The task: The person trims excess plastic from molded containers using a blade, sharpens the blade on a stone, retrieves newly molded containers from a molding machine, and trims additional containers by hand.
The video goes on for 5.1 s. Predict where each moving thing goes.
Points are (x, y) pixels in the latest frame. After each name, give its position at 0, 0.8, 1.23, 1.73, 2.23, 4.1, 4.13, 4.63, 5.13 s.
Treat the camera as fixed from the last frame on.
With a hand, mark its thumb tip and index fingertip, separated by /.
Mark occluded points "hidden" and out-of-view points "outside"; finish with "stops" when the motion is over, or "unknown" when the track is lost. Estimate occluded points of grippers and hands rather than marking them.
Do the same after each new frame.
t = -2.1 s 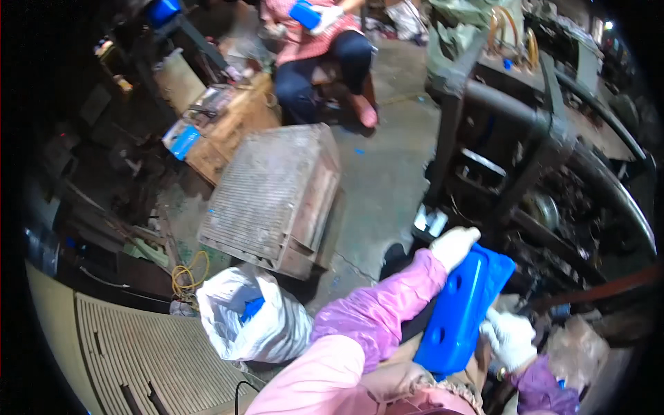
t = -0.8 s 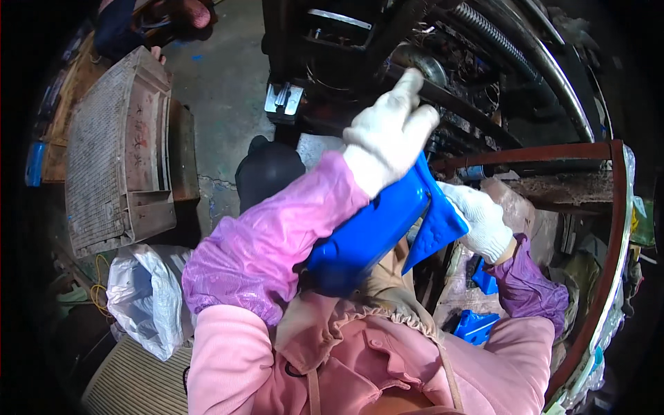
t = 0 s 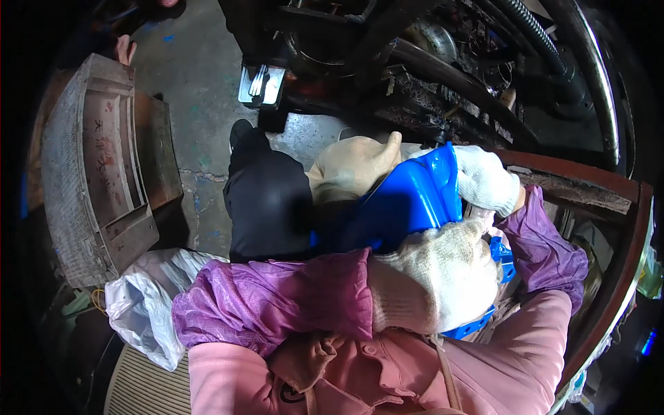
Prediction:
blue plastic jug: (396, 207) (396, 216) (381, 229) (375, 236) (385, 227) (353, 232) (353, 232) (364, 235) (365, 235)
small trimming knife: hidden (444, 152) hidden hidden hidden (394, 282) (391, 276) hidden hidden
blue plastic offcut: (446, 187) (375, 221) (377, 241) (120, 342) hidden hidden hidden hidden hidden
left hand: (433, 232)/(420, 205) (437, 317)/(460, 314) (438, 327)/(437, 312) (94, 356)/(89, 349) (311, 206)/(271, 145) (318, 205)/(306, 128) (317, 204)/(308, 129) (325, 217)/(318, 135) (327, 227)/(314, 137)
right hand: (439, 179)/(431, 164) (453, 170)/(430, 161) (415, 204)/(408, 134) (431, 185)/(410, 138) (440, 271)/(508, 198) (404, 286)/(398, 262) (403, 280)/(397, 257) (396, 185)/(393, 174) (393, 190)/(389, 166)

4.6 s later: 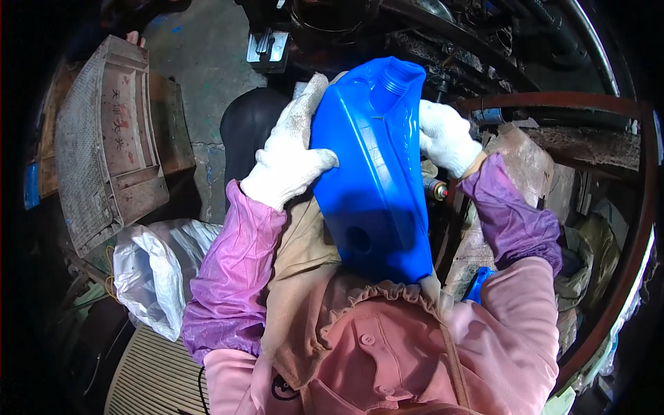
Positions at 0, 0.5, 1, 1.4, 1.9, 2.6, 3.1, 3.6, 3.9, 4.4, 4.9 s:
blue plastic jug: (371, 174) (372, 172) (374, 171) (374, 173) (359, 148) (357, 142) (353, 137) (340, 154) (286, 186) (356, 185) (352, 149)
small trimming knife: hidden hidden hidden hidden (435, 147) hidden hidden hidden hidden (417, 113) (383, 209)
left hand: (330, 157)/(320, 81) (332, 165)/(316, 83) (331, 158)/(313, 85) (326, 159)/(312, 84) (354, 139)/(347, 65) (316, 139)/(342, 74) (311, 145)/(343, 82) (338, 79)/(344, 66) (248, 120)/(274, 55) (396, 147)/(389, 100) (343, 36)/(349, 51)
right hand: (401, 126)/(398, 120) (399, 132)/(392, 111) (403, 92)/(404, 87) (410, 91)/(408, 79) (433, 139)/(431, 120) (437, 125)/(428, 99) (442, 110)/(428, 85) (452, 146)/(449, 116) (457, 143)/(456, 111) (408, 126)/(384, 115) (389, 222)/(401, 184)

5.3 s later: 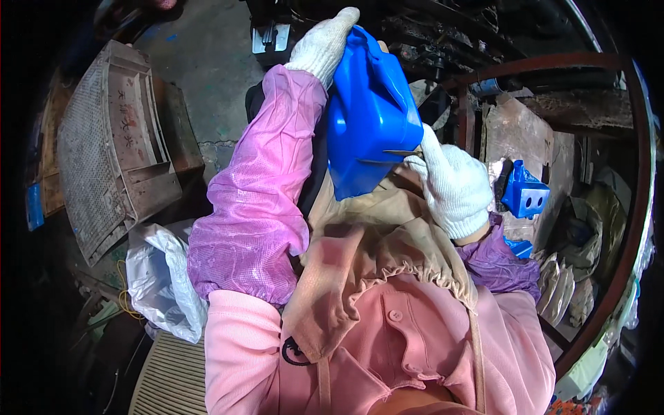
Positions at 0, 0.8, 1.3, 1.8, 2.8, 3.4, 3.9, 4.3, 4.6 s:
blue plastic jug: (370, 116) (372, 117) (364, 116) (369, 120) (414, 162) (425, 173) stops
small trimming knife: (405, 154) (410, 139) (413, 130) (416, 142) hidden hidden hidden hidden hidden
blue plastic offcut with ring: hidden hidden hidden hidden (462, 153) (467, 165) (469, 169) (469, 174) (466, 166)
left hand: (351, 12)/(363, 33) (364, 23)/(361, 34) (362, 21)/(359, 39) (355, 17)/(355, 35) (415, 65)/(426, 74) (420, 104)/(430, 81) (422, 106)/(432, 79) (420, 110)/(430, 79) (419, 107)/(428, 75)
right hand: (411, 166)/(422, 126) (422, 148)/(424, 108) (422, 143)/(420, 105) (430, 156)/(423, 125) (467, 139)/(455, 115) (473, 140)/(464, 140) (461, 149)/(452, 119) (450, 153)/(446, 127) (450, 144)/(451, 110)

